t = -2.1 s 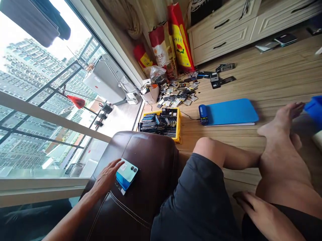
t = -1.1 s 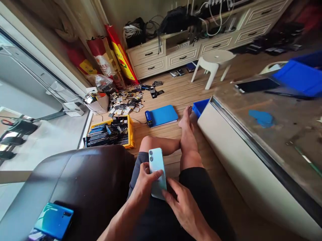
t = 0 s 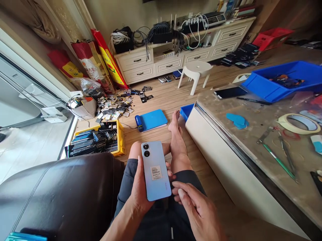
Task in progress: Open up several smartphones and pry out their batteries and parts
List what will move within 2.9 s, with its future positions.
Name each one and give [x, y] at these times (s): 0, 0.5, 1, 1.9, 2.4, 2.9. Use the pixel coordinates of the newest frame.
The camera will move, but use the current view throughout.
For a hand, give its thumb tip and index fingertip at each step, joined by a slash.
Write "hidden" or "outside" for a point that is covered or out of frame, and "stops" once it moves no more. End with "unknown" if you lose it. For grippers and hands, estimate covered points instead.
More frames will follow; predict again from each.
light blue smartphone: [155, 171] [153, 169] [158, 167] [163, 170] [165, 173] [165, 174]
left hand: [140, 154]/[167, 162] [143, 155]/[163, 162] [148, 159]/[167, 160] [157, 167]/[166, 158] [160, 171]/[168, 160] [161, 171]/[167, 160]
right hand: [180, 190]/[171, 185] [168, 203]/[158, 187] [170, 200]/[157, 189] [175, 197]/[164, 183] [176, 198]/[166, 185] [177, 197]/[168, 183]

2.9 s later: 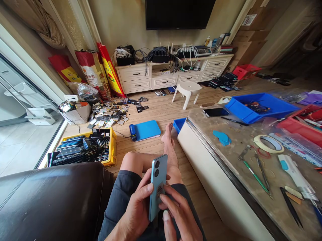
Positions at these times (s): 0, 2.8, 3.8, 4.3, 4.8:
light blue smartphone: [157, 187] [167, 185] [189, 179] [190, 180] [186, 182]
left hand: [154, 184]/[160, 173] [166, 185]/[162, 175] [196, 197]/[185, 187] [197, 198]/[185, 188] [193, 199]/[180, 190]
right hand: [168, 211]/[159, 197] [172, 208]/[167, 187] unknown

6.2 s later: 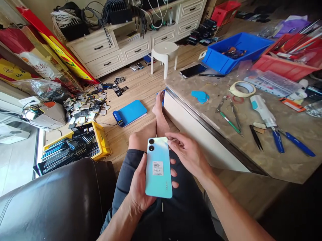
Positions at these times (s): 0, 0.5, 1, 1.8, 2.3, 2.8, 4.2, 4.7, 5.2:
light blue smartphone: [158, 167] [157, 166] [155, 167] [155, 170] [154, 169] [157, 170] [159, 172] [160, 170] [163, 172]
left hand: [147, 153]/[171, 155] [147, 152]/[168, 152] [147, 151]/[167, 153] [146, 154]/[166, 157] [146, 154]/[166, 157] [148, 156]/[167, 159] [150, 158]/[168, 161] [153, 160]/[165, 160] [160, 163]/[168, 159]
right hand: [169, 140]/[165, 135] [167, 139]/[162, 136] [167, 142]/[161, 137] [166, 144]/[163, 142] [166, 144]/[164, 143] [167, 146]/[166, 146] [170, 146]/[166, 146] [169, 146]/[168, 146] [171, 147]/[170, 147]

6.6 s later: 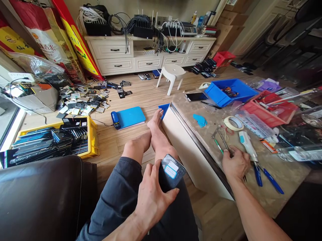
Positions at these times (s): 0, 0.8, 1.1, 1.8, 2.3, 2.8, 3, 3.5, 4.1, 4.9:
light blue smartphone: [170, 174] [172, 177] [169, 175] [155, 179] [152, 178] [148, 163] [149, 163] [149, 162] [151, 165] [151, 166]
green-handled pry knife: [218, 145] [218, 145] [218, 145] [218, 145] [239, 149] [213, 190] [211, 187] [210, 184] [200, 202] [185, 211]
metal tweezers: [224, 143] [228, 141] [231, 145] stops
left hand: [175, 187]/[162, 160] [177, 190]/[163, 161] [174, 188]/[161, 161] [148, 165]/[164, 165] [147, 165]/[162, 167] [139, 153]/[158, 154] [139, 153]/[161, 154] [139, 151]/[159, 151] [139, 151]/[160, 155] [138, 152]/[161, 160]

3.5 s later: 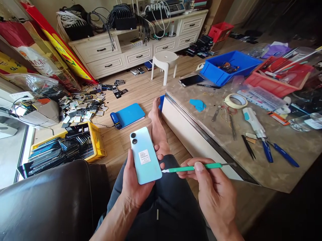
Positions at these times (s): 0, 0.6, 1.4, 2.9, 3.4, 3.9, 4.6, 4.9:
light blue smartphone: [145, 155] [148, 158] [147, 159] [175, 148] [171, 147] [153, 153] [152, 156] [156, 160]
green-handled pry knife: [195, 168] [184, 187] [172, 198] hidden [188, 192] [176, 197] [173, 190] [184, 191]
left hand: [134, 147]/[154, 143] [134, 147]/[155, 147] [133, 148]/[158, 152] [182, 164]/[163, 138] [180, 161]/[158, 138] [154, 147]/[157, 144] [147, 149]/[158, 150] [151, 151]/[160, 151]
right hand: [196, 163]/[188, 165] [184, 187]/[174, 183] [167, 196]/[154, 193] unknown

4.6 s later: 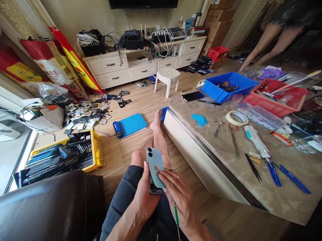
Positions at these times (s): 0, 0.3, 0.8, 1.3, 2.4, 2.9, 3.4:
light blue smartphone: [154, 172] [158, 176] [160, 179] [159, 184] [159, 175] [157, 187] [158, 181]
phone back cover: [157, 168] [162, 169] [164, 172] [162, 178] [163, 178] [168, 180] [181, 176]
green-handled pry knife: [176, 214] [187, 217] [193, 221] [190, 229] [177, 220] [175, 189] [199, 171]
left hand: [148, 163]/[160, 165] [153, 165]/[162, 167] [157, 167]/[165, 171] [155, 163]/[162, 162] [162, 173]/[160, 163] [162, 177]/[160, 166] [154, 167]/[165, 168]
right hand: [168, 186]/[158, 174] [174, 187]/[165, 176] [176, 189]/[167, 181] [173, 197]/[164, 187] [170, 194]/[163, 181] [168, 178]/[164, 183] [179, 167]/[175, 168]

